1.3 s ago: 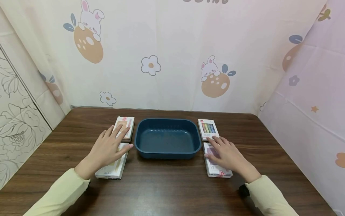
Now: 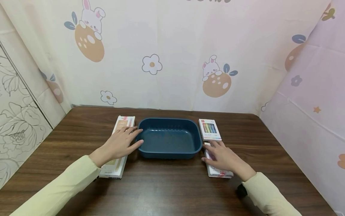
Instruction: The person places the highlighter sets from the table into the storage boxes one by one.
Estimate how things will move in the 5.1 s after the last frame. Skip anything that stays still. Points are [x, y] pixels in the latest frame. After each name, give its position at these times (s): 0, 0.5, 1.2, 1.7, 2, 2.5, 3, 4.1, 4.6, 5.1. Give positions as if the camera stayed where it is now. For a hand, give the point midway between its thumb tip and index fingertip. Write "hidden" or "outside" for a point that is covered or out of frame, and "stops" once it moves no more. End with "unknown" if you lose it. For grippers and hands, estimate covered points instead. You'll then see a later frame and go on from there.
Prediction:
purple highlighter box: [218, 160] [218, 160] [218, 158] [220, 152] [220, 145] [216, 137] [205, 133] [186, 131] [184, 136] [183, 140]
right hand: [208, 153] [209, 153] [209, 151] [212, 143] [212, 137] [207, 129] [196, 127] [177, 126] [175, 131] [175, 135]

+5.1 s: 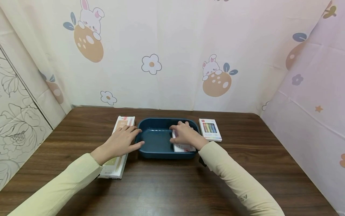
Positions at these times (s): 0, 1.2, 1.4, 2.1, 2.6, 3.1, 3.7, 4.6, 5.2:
right hand: [175, 135] [174, 136] [175, 135] [181, 127] [192, 123] [204, 121] [209, 125] [208, 127] [208, 127]

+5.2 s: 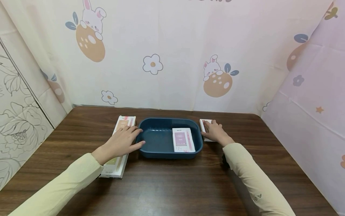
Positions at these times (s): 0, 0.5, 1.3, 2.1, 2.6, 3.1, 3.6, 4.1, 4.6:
multicolor highlighter box: [211, 130] [211, 129] [212, 125] [207, 125] [197, 128] [188, 131] [184, 134] [184, 136] [184, 138]
right hand: [208, 128] [209, 127] [211, 122] [204, 122] [194, 126] [185, 131] [181, 133] stops

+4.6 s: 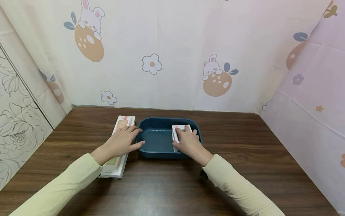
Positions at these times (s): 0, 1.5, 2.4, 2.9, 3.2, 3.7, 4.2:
right hand: [180, 135] [187, 128] [199, 129] [200, 131] stops

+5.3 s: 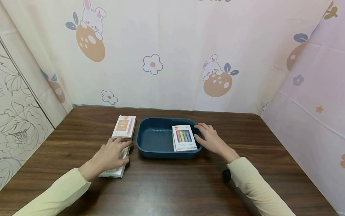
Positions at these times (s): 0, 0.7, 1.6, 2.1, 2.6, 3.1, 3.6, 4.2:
yellow highlighter box: [115, 159] [114, 156] [118, 143] [126, 139] [137, 134] [149, 131] [153, 130] [154, 136]
left hand: [135, 151] [133, 148] [138, 134] [146, 131] [157, 127] [168, 123] [172, 121] [172, 128]

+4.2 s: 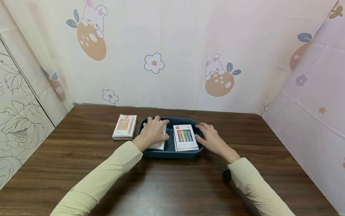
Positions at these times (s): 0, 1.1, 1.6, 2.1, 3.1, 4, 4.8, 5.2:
left hand: [173, 128] [174, 134] [174, 134] [172, 131] [152, 117] [138, 122] stops

